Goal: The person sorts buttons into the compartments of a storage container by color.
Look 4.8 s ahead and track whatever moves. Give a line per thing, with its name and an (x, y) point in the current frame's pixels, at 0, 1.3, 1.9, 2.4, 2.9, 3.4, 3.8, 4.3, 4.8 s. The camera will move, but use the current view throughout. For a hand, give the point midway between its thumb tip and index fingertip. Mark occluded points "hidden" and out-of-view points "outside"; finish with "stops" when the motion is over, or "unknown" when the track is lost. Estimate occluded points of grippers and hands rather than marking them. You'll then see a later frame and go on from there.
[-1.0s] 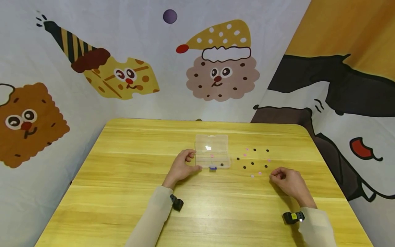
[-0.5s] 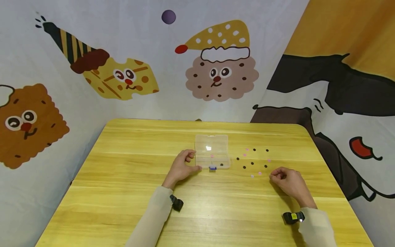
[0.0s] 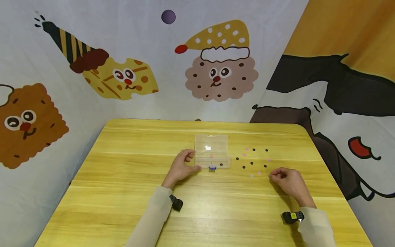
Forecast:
translucent white button: (269, 177) (269, 176) (269, 176) (267, 174) (264, 171) (253, 166) (247, 166) (238, 162) (227, 160)
right hand: (272, 177) (272, 176) (272, 176) (271, 174) (266, 171) (255, 168) (249, 168) (239, 164) (229, 162)

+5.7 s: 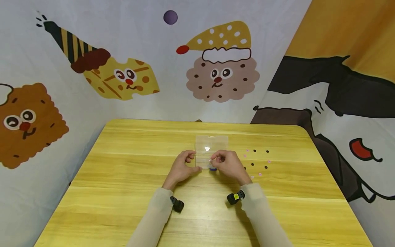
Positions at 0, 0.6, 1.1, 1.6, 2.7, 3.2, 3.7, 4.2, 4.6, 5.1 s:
right hand: (213, 162) (210, 162) (213, 162) (224, 161) (256, 162) (264, 168) (267, 171) (264, 172) (264, 173) (261, 174)

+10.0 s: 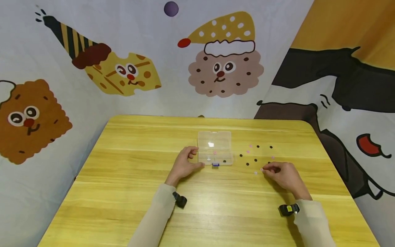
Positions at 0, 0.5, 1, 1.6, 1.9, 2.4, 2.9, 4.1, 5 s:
pink button: (262, 170) (262, 170) (262, 169) (261, 169) (261, 169) (261, 169) (269, 165) (309, 200) (309, 200)
right hand: (265, 171) (264, 171) (264, 171) (262, 170) (263, 170) (264, 170) (271, 168) (295, 169) (313, 195)

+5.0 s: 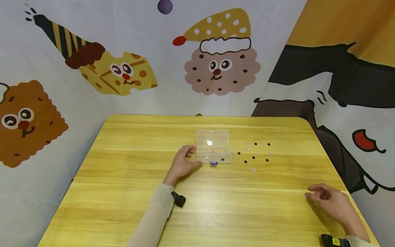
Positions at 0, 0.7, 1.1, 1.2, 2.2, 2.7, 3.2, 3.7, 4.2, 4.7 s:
pink button: (306, 196) (306, 196) (305, 196) (306, 196) (301, 193) (300, 193) (292, 184) (281, 173) (268, 165) (255, 159)
right hand: (310, 192) (310, 198) (309, 196) (309, 196) (305, 195) (304, 194) (294, 186) (283, 175) (271, 168) (257, 161)

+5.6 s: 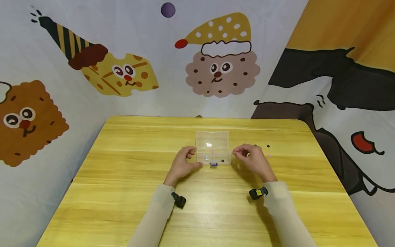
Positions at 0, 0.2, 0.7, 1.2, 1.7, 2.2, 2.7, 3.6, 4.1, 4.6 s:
pink button: (233, 152) (230, 150) (224, 147) (222, 146) (217, 152) stops
right hand: (235, 154) (231, 152) (225, 149) (223, 147) (226, 147) (234, 148) (247, 151) (256, 171) stops

